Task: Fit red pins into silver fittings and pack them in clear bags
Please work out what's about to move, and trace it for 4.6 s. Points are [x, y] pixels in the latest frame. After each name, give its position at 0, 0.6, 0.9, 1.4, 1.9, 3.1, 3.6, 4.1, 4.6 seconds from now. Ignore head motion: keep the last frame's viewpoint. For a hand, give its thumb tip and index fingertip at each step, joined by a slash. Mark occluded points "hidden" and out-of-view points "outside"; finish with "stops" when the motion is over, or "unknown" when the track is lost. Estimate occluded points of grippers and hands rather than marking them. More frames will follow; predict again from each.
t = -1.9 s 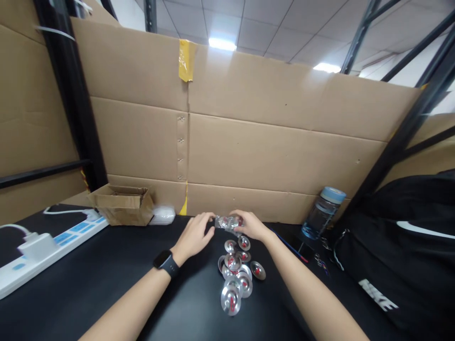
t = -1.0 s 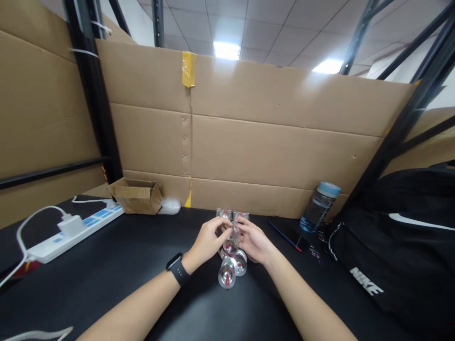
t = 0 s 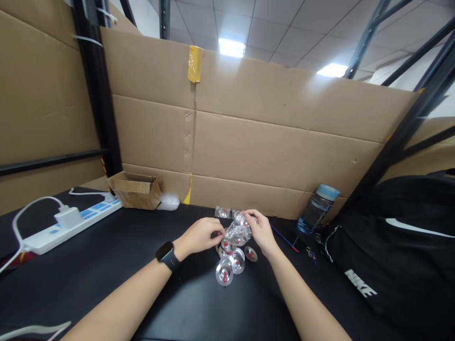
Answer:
small clear plastic bag: [238, 230] [242, 226] [232, 234] [229, 230] [226, 228] [179, 195] [170, 200] stops
left hand: [223, 236]/[226, 240] [223, 231]/[226, 233] [230, 228]/[229, 217] [225, 228]/[229, 225] [220, 221]/[225, 212] [180, 205]/[183, 206] [167, 213]/[176, 205] [174, 207]/[180, 206] [219, 230]/[223, 217]
right hand: [245, 215]/[242, 215] [253, 212]/[250, 210] [242, 218]/[241, 215] [241, 220]/[242, 213] [233, 228]/[231, 219] [235, 228]/[232, 217] [236, 229]/[231, 222] [238, 231]/[232, 225] [237, 231]/[231, 226]

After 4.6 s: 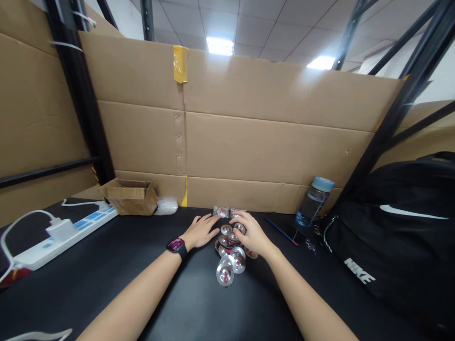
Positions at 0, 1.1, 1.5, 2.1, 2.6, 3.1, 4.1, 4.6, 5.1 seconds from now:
small clear plastic bag: [221, 211] [203, 225] [220, 227] [234, 230] [241, 216] [231, 230] [226, 216] [180, 196] [168, 204]
left hand: [218, 229]/[222, 217] [199, 219]/[204, 217] [216, 219]/[216, 216] [229, 247]/[229, 219] [227, 233]/[227, 218] [229, 228]/[220, 220] [231, 236]/[237, 230] [183, 206]/[186, 207] [172, 211]/[173, 208]
right hand: [236, 229]/[230, 225] [235, 233]/[229, 229] [231, 229]/[228, 219] [238, 218]/[236, 224] [251, 206]/[247, 209] [238, 217]/[235, 215] [234, 229]/[232, 207] [235, 224]/[232, 208] [235, 225]/[233, 210]

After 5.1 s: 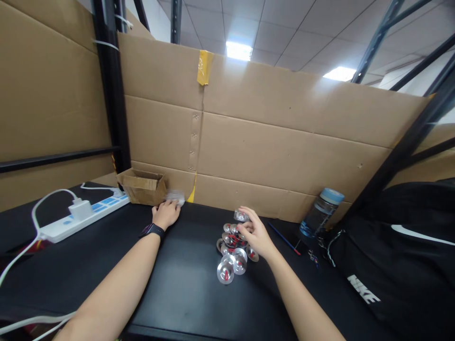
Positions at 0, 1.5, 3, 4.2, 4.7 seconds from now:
small clear plastic bag: [241, 216] [251, 221] [240, 229] [235, 222] [235, 224]
left hand: [178, 206]/[179, 203] [184, 209]/[185, 205] [230, 233]/[232, 232] [228, 223]/[233, 219] [226, 224]/[234, 214]
right hand: [239, 226]/[238, 212] [253, 226]/[249, 221] [243, 221]/[240, 220] [242, 224]/[245, 208] [239, 228]/[236, 225]

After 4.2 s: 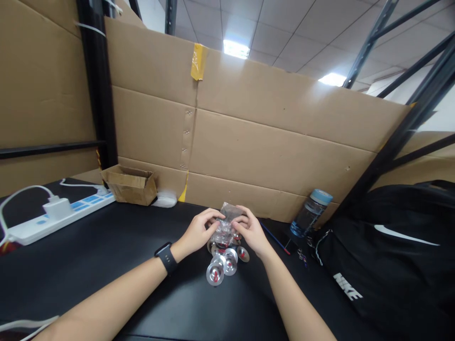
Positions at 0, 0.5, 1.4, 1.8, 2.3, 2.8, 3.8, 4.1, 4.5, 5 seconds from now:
small clear plastic bag: [227, 222] [226, 224] [228, 219] [225, 218] [190, 199] [168, 197] [169, 195] [169, 195] [171, 197] [166, 198]
left hand: [220, 222]/[225, 219] [218, 224]/[226, 214] [225, 246]/[233, 224] [222, 232]/[229, 231] [186, 207]/[190, 208] [164, 205]/[170, 199] [166, 207]/[175, 196] [168, 207]/[174, 195] [173, 202]/[175, 194] [203, 210]/[207, 208]
right hand: [234, 224]/[237, 208] [230, 228]/[227, 225] [234, 220]/[233, 207] [237, 216]/[229, 210] [238, 216]/[236, 204] [234, 219]/[235, 207] [239, 226]/[235, 219] [237, 231]/[232, 231] [235, 233]/[229, 233] [237, 225]/[234, 220]

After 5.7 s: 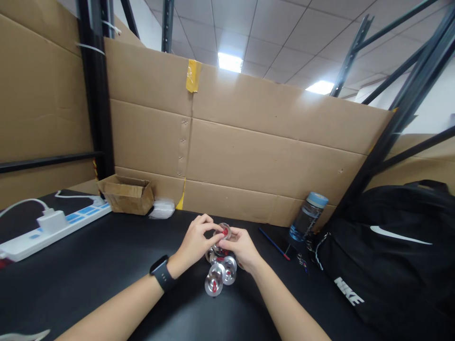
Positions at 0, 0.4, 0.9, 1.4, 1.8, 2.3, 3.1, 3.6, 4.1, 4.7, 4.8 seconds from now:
round silver fitting: [224, 232] [222, 232] [223, 237] [250, 235] hidden hidden hidden hidden [250, 237] hidden hidden
round silver fitting: hidden hidden hidden [238, 239] [238, 238] [221, 237] [220, 237] [222, 235] [255, 235] hidden hidden
small red pin: [225, 232] [222, 229] [219, 234] [197, 235] [198, 235] hidden hidden hidden hidden hidden hidden
small red pin: hidden hidden hidden [242, 240] [241, 238] [221, 235] [219, 233] [209, 232] [199, 231] stops
left hand: [222, 233]/[223, 232] [220, 232]/[220, 234] [219, 236]/[219, 238] [193, 235]/[192, 238] [194, 237]/[194, 236] [222, 237]/[222, 236] [217, 233]/[219, 234] [217, 232]/[218, 233] [197, 228]/[197, 231] [195, 231]/[195, 235] [195, 230]/[195, 234]
right hand: [219, 244]/[218, 234] [227, 230]/[223, 232] [220, 248]/[223, 228] [249, 242]/[247, 233] [243, 237]/[238, 237] [222, 238]/[222, 227] [219, 241]/[222, 229] [220, 243]/[222, 229] [253, 240]/[250, 231] [245, 243]/[239, 235] [241, 246]/[235, 242]

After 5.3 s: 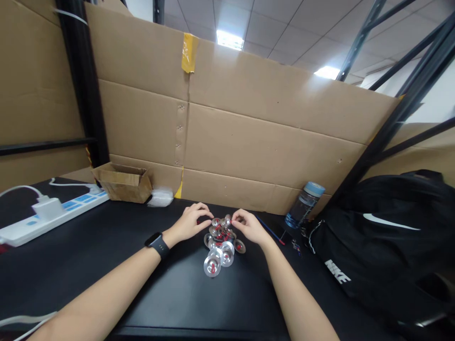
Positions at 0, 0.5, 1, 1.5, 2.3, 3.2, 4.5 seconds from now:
small red pin: [230, 224] [220, 225] hidden hidden hidden [210, 214] [198, 221]
left hand: [211, 221]/[213, 219] [218, 226]/[219, 224] [218, 229]/[221, 226] [220, 231]/[224, 231] [220, 233]/[227, 230] [206, 217]/[206, 218] [197, 224]/[198, 221]
right hand: [232, 223]/[232, 223] [221, 227]/[224, 214] [218, 237]/[221, 220] [216, 233]/[216, 219] [219, 229]/[222, 214] [236, 213]/[232, 211] [234, 225]/[224, 222]

